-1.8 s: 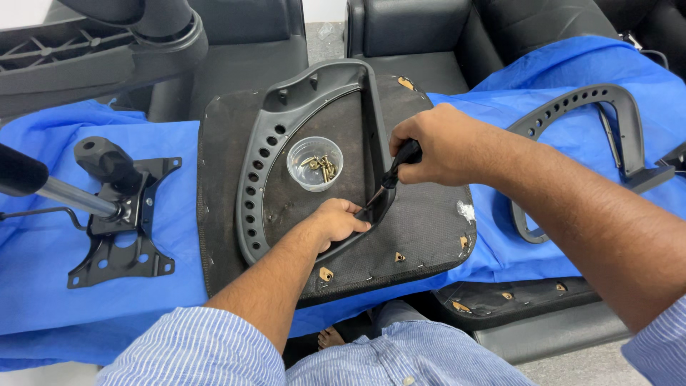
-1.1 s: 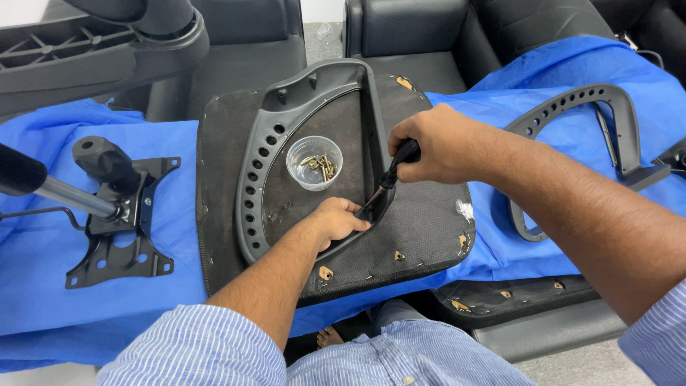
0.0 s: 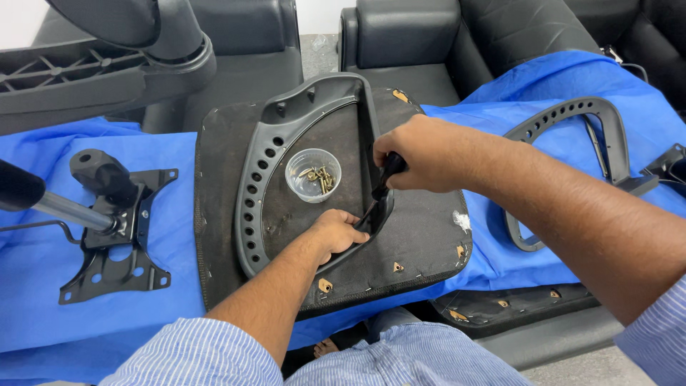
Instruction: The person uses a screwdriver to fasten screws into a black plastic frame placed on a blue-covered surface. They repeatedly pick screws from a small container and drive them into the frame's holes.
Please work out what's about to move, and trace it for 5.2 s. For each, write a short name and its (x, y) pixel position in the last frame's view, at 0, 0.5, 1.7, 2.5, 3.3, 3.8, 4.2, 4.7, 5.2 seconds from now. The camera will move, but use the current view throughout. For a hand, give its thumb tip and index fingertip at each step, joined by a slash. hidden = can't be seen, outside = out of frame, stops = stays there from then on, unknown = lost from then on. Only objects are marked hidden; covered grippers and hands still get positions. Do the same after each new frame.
black-handled screwdriver: (384, 182) (386, 185) (384, 190) (386, 191) (377, 188) (390, 189) (403, 135) (375, 159) (368, 158)
left hand: (367, 238)/(363, 229) (368, 240)/(364, 230) (367, 238)/(365, 231) (365, 238)/(365, 231) (363, 239)/(361, 231) (358, 227)/(351, 229) (354, 223)/(350, 228) (326, 176)/(321, 176) (302, 174)/(306, 175)
right hand: (396, 188)/(388, 169) (395, 190)/(393, 168) (400, 200)/(390, 175) (390, 197)/(398, 175) (382, 194)/(379, 172) (396, 187)/(396, 168) (412, 133)/(418, 122) (380, 170)/(385, 151) (374, 175)/(379, 154)

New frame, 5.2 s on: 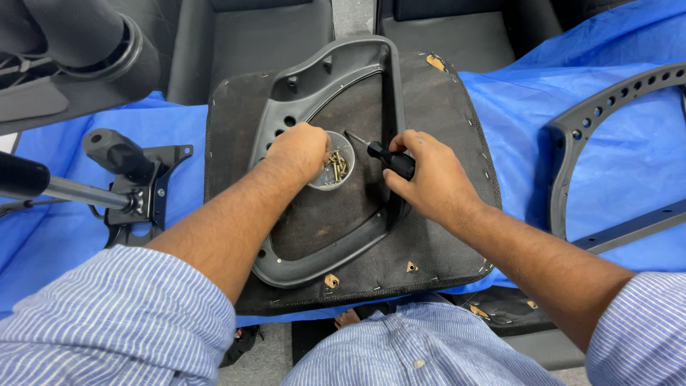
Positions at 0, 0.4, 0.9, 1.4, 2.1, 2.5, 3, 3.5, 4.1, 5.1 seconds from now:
black-handled screwdriver: (384, 154) (381, 150) (381, 149) (382, 149) (381, 149) (382, 150) (385, 149) (457, 135) (388, 201) (365, 222)
left hand: (316, 164)/(321, 164) (317, 179)/(317, 170) (324, 182)/(319, 170) (320, 182)/(319, 168) (317, 186)/(317, 168) (310, 187)/(313, 171) (312, 186)/(305, 173) (358, 162)/(358, 169) (359, 195)/(358, 208) (356, 275)/(344, 237)
right hand: (389, 175)/(397, 150) (387, 171)/(397, 148) (387, 170)/(397, 147) (388, 171)/(397, 149) (387, 171)/(397, 149) (388, 172)/(398, 149) (393, 163)/(404, 142) (430, 79)/(439, 72) (364, 215)/(376, 204) (359, 244)/(360, 237)

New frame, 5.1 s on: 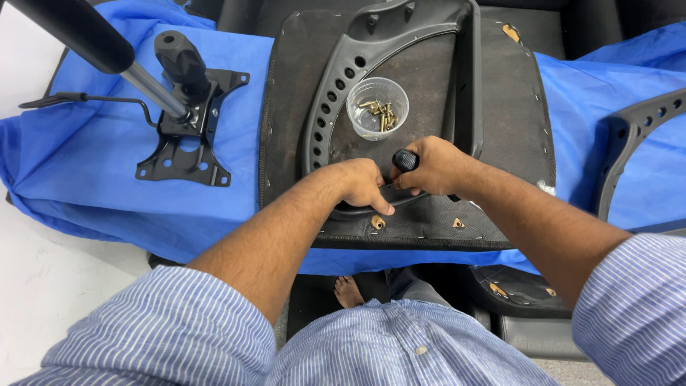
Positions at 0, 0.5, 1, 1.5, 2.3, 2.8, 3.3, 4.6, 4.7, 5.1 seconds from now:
black-handled screwdriver: (409, 166) (406, 169) (402, 167) (403, 167) (442, 164) (442, 123) (443, 129) (440, 143) (438, 144) (426, 140)
left hand: (390, 216)/(378, 184) (390, 216)/(377, 185) (392, 214)/(378, 183) (391, 215)/(379, 186) (393, 195)/(382, 199) (388, 192)/(381, 191) (387, 194)/(376, 191) (385, 196)/(370, 191) (385, 197)/(369, 190) (384, 202)/(384, 198)
right hand: (399, 186)/(401, 181) (396, 188)/(397, 183) (393, 187)/(399, 183) (392, 189)/(398, 183) (411, 134)/(415, 131) (451, 83)/(461, 77) (455, 92)/(465, 87) (449, 121)/(453, 95) (445, 121)/(450, 98) (418, 118)/(434, 104)

